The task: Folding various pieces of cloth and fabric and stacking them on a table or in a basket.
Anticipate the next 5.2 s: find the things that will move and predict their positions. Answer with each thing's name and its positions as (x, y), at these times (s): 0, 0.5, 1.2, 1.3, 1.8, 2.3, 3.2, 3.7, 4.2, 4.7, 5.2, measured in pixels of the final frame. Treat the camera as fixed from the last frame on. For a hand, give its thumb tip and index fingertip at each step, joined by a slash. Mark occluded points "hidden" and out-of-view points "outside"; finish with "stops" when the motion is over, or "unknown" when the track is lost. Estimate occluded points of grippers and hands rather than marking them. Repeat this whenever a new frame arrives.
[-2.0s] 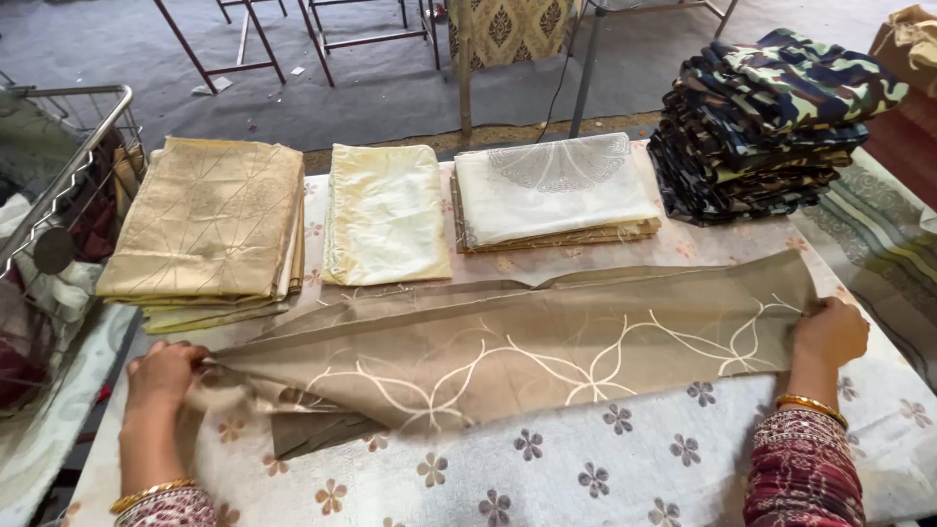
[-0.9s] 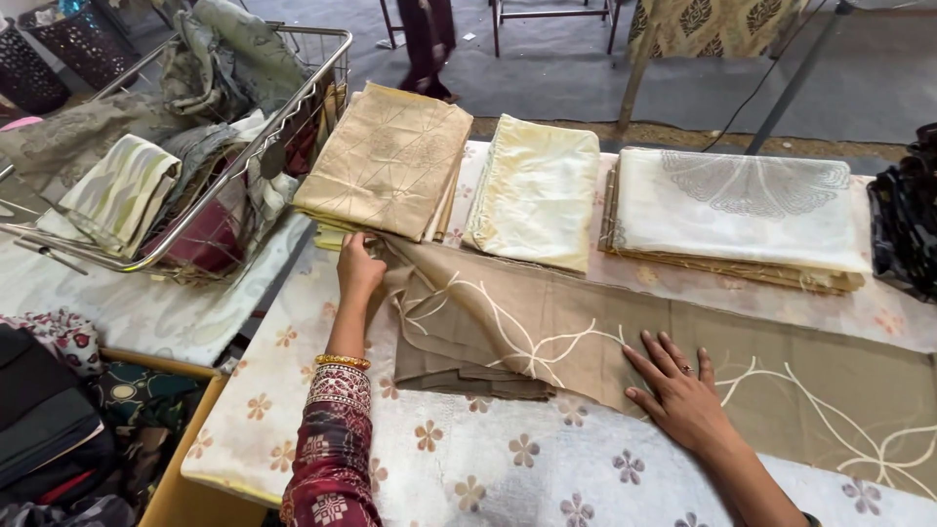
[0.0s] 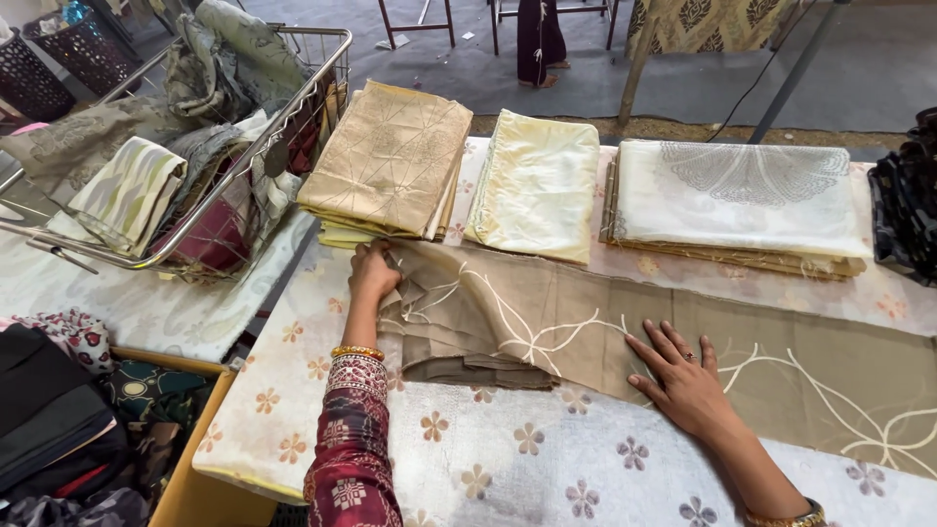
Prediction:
long brown patterned fabric strip: (644, 337) (647, 339) (642, 338) (636, 334) (631, 343) (607, 333) (719, 338) (746, 368) (778, 369) (760, 371) (775, 370)
left hand: (401, 276)/(388, 244) (393, 269)/(405, 259) (389, 265)/(383, 270) (384, 273)/(383, 266) (345, 261)/(352, 253) (367, 215)/(375, 194) (812, 314)/(843, 270) (856, 362)/(875, 327) (664, 325)/(666, 311) (641, 314)/(643, 289) (645, 330)/(646, 281)
right hand: (632, 379)/(632, 337) (632, 381)/(633, 340) (631, 381)/(631, 339) (628, 382)/(628, 338) (664, 358)/(672, 317) (600, 393)/(593, 353) (596, 412)/(589, 392) (588, 412)/(578, 402) (765, 363)/(748, 339) (852, 367)/(888, 367) outside

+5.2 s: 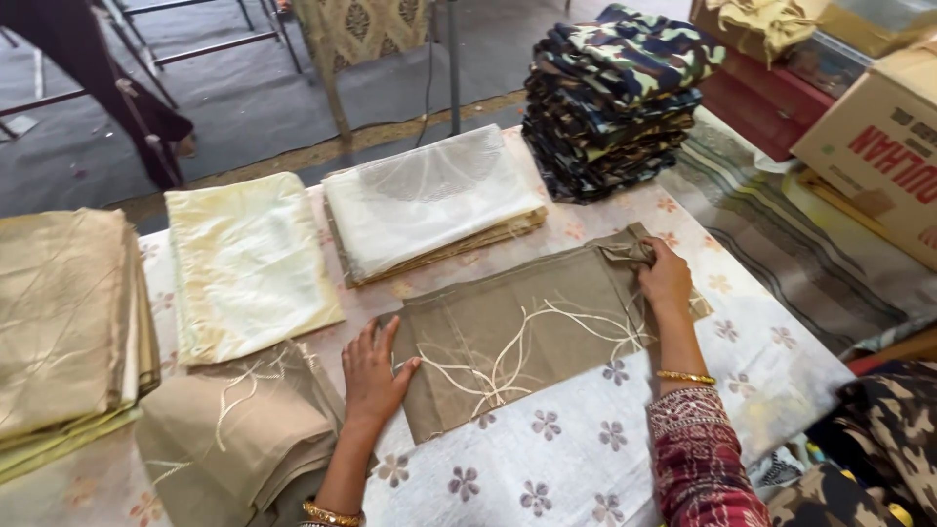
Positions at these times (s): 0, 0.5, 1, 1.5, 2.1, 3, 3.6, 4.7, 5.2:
long brown patterned fabric strip: (527, 329) (542, 318) (546, 320) (547, 323) (538, 337) (519, 332) (506, 338) (461, 374) (458, 369)
left hand: (417, 361)/(393, 317) (441, 336)/(394, 285) (449, 331)/(396, 283) (450, 295)/(446, 279) (416, 328)/(395, 333) (526, 382)/(518, 339) (508, 393)/(490, 337) (395, 352)/(365, 305) (439, 357)/(428, 326)
right hand: (636, 264)/(644, 239) (652, 243)/(656, 236) (648, 258)/(671, 241) (650, 263)/(669, 254) (652, 245)/(666, 248) (628, 252)/(644, 256) (615, 272)/(629, 260) (406, 408)/(403, 367) (423, 423)/(416, 370)

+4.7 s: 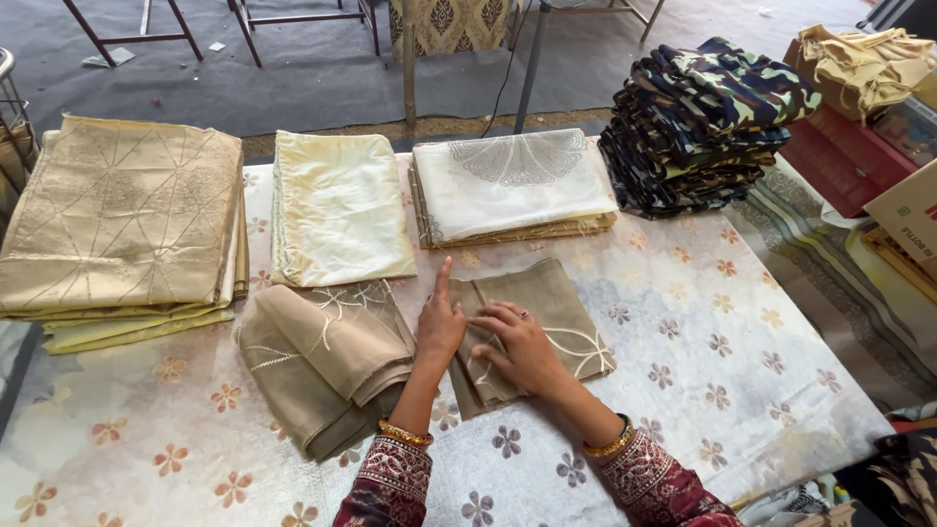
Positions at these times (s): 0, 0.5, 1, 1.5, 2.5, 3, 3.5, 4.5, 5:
long brown patterned fabric strip: (530, 331) (521, 330) stops
white cloth with gray motif: (512, 183) (512, 183) (512, 183) (512, 183) (512, 183) (516, 172) (540, 187) (777, 296) (777, 296)
brown patterned cloth bundle: (520, 233) (520, 233) (520, 233) (520, 233) (520, 233) (534, 221) (528, 233) (713, 357) (713, 357)
left hand: (459, 306)/(443, 256) (500, 319)/(493, 289) (516, 336)/(501, 294) stops
right hand: (471, 352)/(472, 317) (477, 373)/(475, 327) (513, 272)/(504, 244) (449, 229)/(443, 196) (441, 240)/(444, 198) (456, 215)/(452, 190) (578, 233)/(562, 209) (848, 363)/(830, 342) (512, 356)/(507, 298)

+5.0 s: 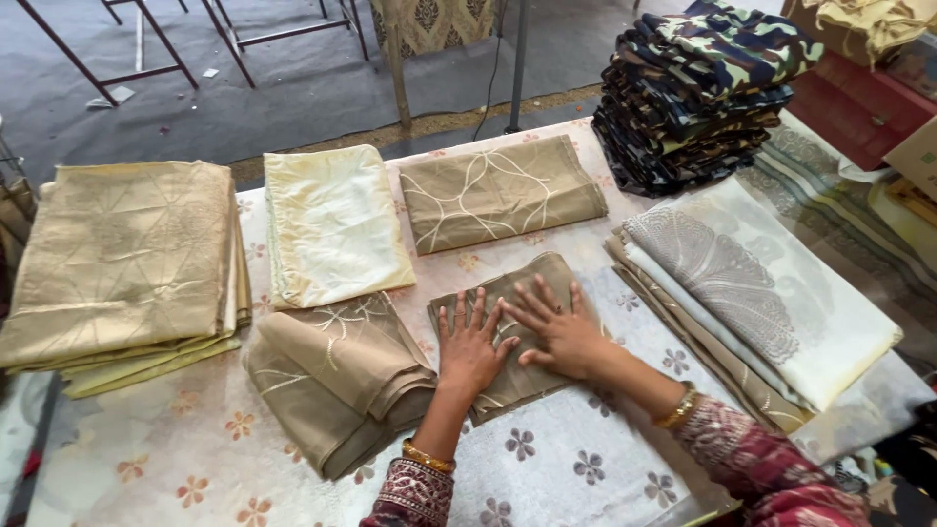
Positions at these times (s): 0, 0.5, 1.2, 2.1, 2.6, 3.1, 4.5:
long brown patterned fabric strip: (515, 334) (526, 330) (564, 305) (759, 246) (748, 249) (855, 172) (507, 315)
folded brown cloth with circle pattern: (501, 193) (501, 193) (516, 186) (540, 291) (526, 296) (534, 338) (539, 380)
left hand: (518, 339)/(499, 299) (482, 346)/(441, 280) (487, 254)/(499, 216) (509, 340)/(534, 314) (499, 252)/(491, 240) (588, 384)/(590, 380) (591, 478)/(591, 472)
right hand: (517, 361)/(506, 302) (504, 359)/(500, 310) (566, 304)/(567, 285) (769, 257)/(782, 245) (786, 256)/(794, 234) (871, 190)/(892, 161) (465, 311)/(459, 285)

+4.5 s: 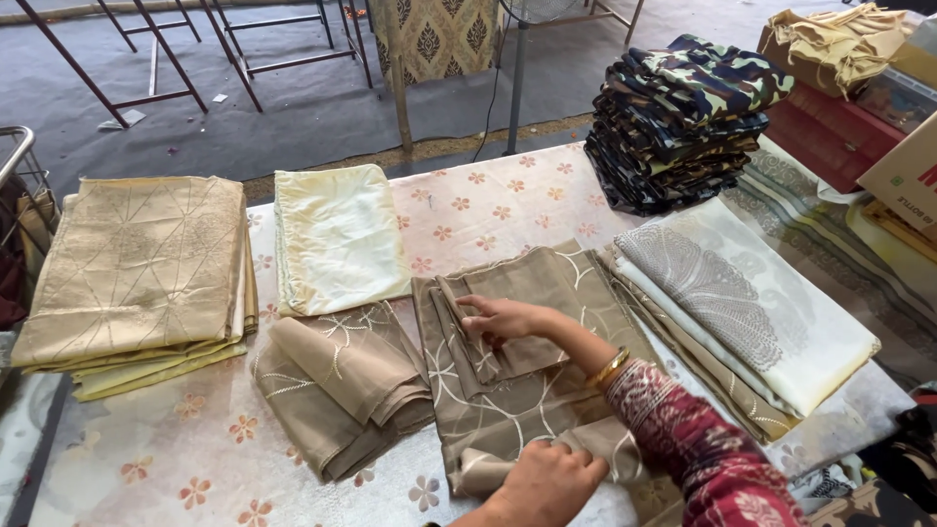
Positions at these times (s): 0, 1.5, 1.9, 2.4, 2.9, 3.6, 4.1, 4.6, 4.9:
long brown patterned fabric strip: (505, 325) (529, 300) hidden hidden hidden hidden hidden hidden hidden
folded brown cloth with circle pattern: (534, 381) (549, 353) (533, 319) (530, 326) (524, 328) (516, 327) (510, 323) stops
left hand: (586, 481)/(586, 475) (509, 330)/(508, 334) (445, 288)/(467, 305) (429, 293)/(444, 300) (467, 298)/(476, 294) (454, 324)/(465, 286) (407, 298)/(414, 281) (393, 288)/(403, 273) (413, 291)/(403, 274)
right hand: (465, 320)/(459, 296) (580, 358)/(559, 346) (529, 276)/(531, 269) (560, 283)/(556, 266) (547, 278)/(546, 267) (548, 276)/(556, 265) (565, 256)/(570, 249) (562, 254)/(564, 246) (570, 250)/(572, 231)

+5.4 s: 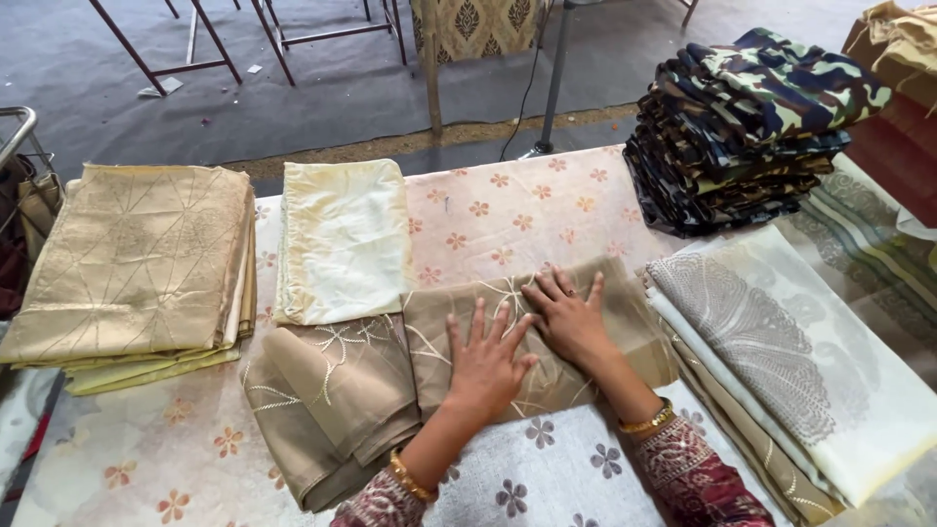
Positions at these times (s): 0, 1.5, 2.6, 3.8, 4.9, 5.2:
white cloth with gray motif: (783, 351) (783, 351) (783, 351) (733, 243) (337, 162) (346, 240)
folded brown cloth with circle pattern: (534, 344) (534, 146) (518, 213) (505, 213) stops
left hand: (531, 347)/(526, 310) (433, 180)/(444, 179) (490, 289)/(486, 256) (494, 307)/(478, 265) (500, 307)/(485, 269) (485, 322)/(481, 284)
right hand: (533, 312)/(530, 283) (628, 163)/(628, 162) (556, 290)/(563, 253) (783, 251)/(779, 226) (405, 120)/(397, 117) (400, 204)/(404, 200)

